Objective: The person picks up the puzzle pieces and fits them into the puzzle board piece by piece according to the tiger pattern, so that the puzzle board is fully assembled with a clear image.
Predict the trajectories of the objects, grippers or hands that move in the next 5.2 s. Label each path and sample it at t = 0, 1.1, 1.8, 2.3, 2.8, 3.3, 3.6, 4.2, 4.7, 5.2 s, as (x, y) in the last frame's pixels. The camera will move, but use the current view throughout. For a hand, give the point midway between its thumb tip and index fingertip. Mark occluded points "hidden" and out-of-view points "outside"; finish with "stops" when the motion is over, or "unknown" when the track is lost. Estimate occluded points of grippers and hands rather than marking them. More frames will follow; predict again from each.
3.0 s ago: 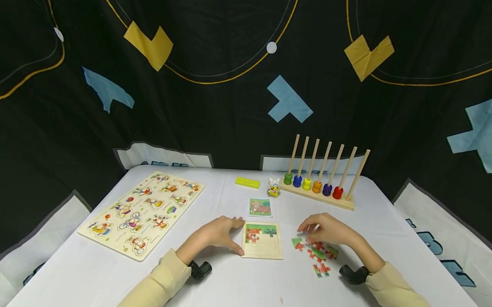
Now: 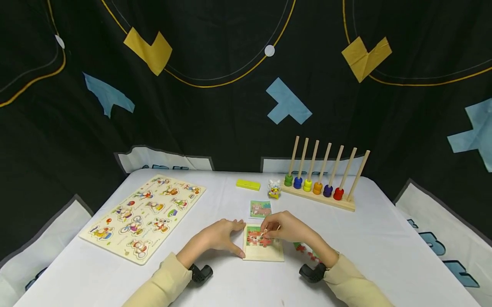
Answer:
right hand: (258, 233) (253, 234) (254, 235) (257, 238) (257, 236) (273, 229) (286, 233) (307, 264) (311, 271) (310, 268)

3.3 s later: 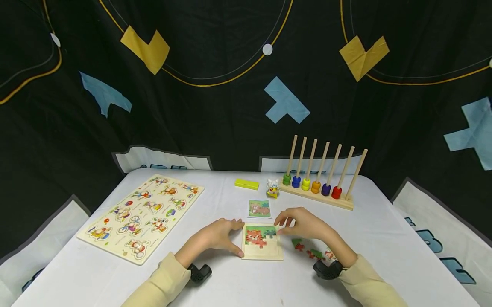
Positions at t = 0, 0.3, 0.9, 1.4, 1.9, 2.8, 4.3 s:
orange and green jigsaw edge piece: hidden (321, 271) (321, 271) (320, 269) (319, 267) (292, 241) (272, 237)
right hand: (271, 228) (285, 232) (305, 263) (309, 269) (309, 267) (282, 245) (263, 234)

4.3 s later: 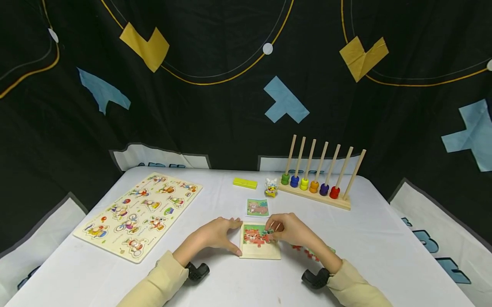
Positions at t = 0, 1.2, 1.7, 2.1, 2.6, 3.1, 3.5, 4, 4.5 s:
right hand: (261, 233) (260, 237) (260, 236) (262, 238) (266, 237) (281, 231) (300, 241) (319, 251) (322, 252)

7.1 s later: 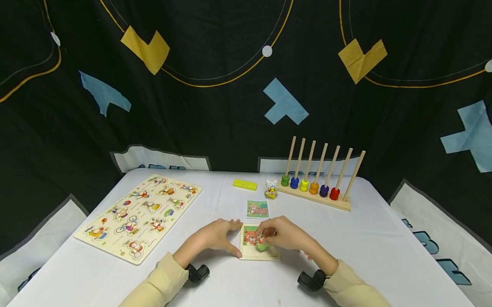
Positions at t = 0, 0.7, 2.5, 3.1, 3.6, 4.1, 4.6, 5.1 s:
green jigsaw corner piece with tiger paw: (262, 245) (249, 247) (249, 250) stops
right hand: (253, 239) (243, 242) (245, 242) (246, 243) (254, 241) (290, 245) (307, 254) (304, 256)

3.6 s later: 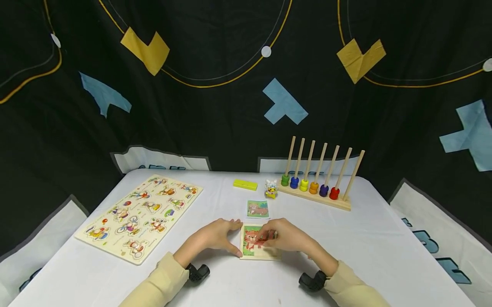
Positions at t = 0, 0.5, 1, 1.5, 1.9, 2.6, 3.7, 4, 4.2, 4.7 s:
jigsaw edge piece with tiger legs: (315, 254) (315, 254) (313, 253) (313, 254) (311, 252) (291, 245) (264, 248) (260, 249) stops
right hand: (254, 241) (290, 244) (307, 253) (304, 255) (303, 254) (282, 243) (259, 244) (256, 246) stops

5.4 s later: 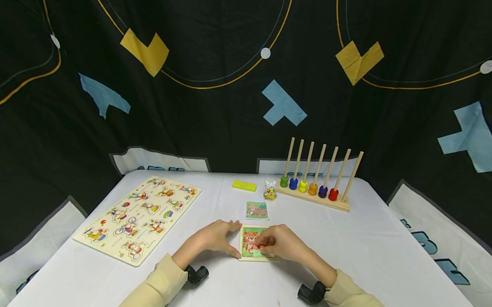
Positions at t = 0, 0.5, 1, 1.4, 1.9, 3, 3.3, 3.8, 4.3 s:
green jigsaw corner piece with orange tab: (295, 247) (295, 247) (295, 247) (293, 244) (293, 244) (295, 242) (290, 237) (286, 233) (279, 239)
right hand: (252, 247) (253, 250) (269, 243) (285, 242) (285, 243) (288, 242) (283, 234) (277, 230) (271, 235)

